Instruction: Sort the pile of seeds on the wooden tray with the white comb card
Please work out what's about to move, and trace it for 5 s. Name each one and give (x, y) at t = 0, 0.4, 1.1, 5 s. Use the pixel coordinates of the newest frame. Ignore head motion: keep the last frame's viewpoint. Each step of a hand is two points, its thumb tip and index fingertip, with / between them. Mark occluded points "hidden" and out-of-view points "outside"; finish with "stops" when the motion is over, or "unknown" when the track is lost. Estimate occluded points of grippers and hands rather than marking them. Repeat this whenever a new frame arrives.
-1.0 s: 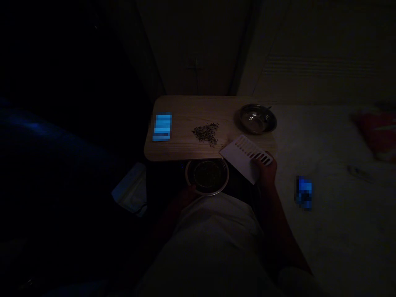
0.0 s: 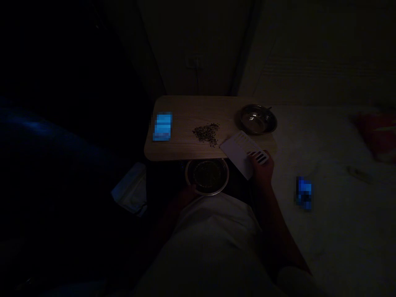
white comb card: (243, 153) (243, 154) (241, 152) (230, 158)
right hand: (249, 156)/(253, 156) (249, 155)/(254, 157) (248, 155)/(252, 156) (236, 161)/(243, 164)

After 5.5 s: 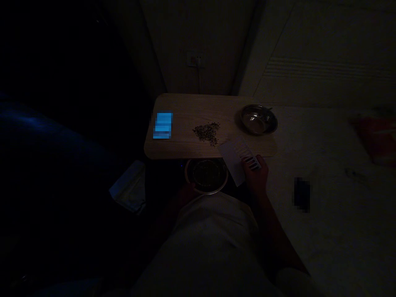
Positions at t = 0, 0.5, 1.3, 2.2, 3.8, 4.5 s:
white comb card: (238, 159) (247, 155) (243, 149) (243, 149) (239, 149) (239, 148)
right hand: (243, 161)/(249, 165) (251, 158)/(258, 164) (248, 152)/(254, 155) (248, 152)/(253, 155) (245, 152)/(250, 154) (253, 150)/(260, 148)

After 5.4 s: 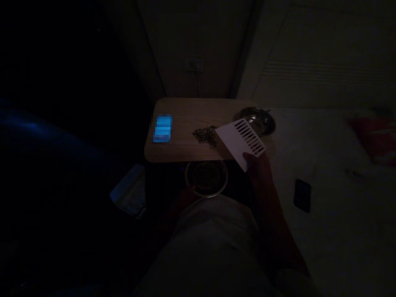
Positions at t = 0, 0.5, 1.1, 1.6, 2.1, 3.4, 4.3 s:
left hand: (195, 186)/(198, 182) (196, 188)/(197, 185) (194, 194)/(191, 189) (195, 189)/(195, 186) stops
right hand: (244, 153)/(251, 144) (247, 148)/(248, 143) (244, 152)/(246, 147) (244, 153)/(245, 148) (244, 155)/(246, 149) (246, 156)/(247, 151) (248, 158)/(249, 154)

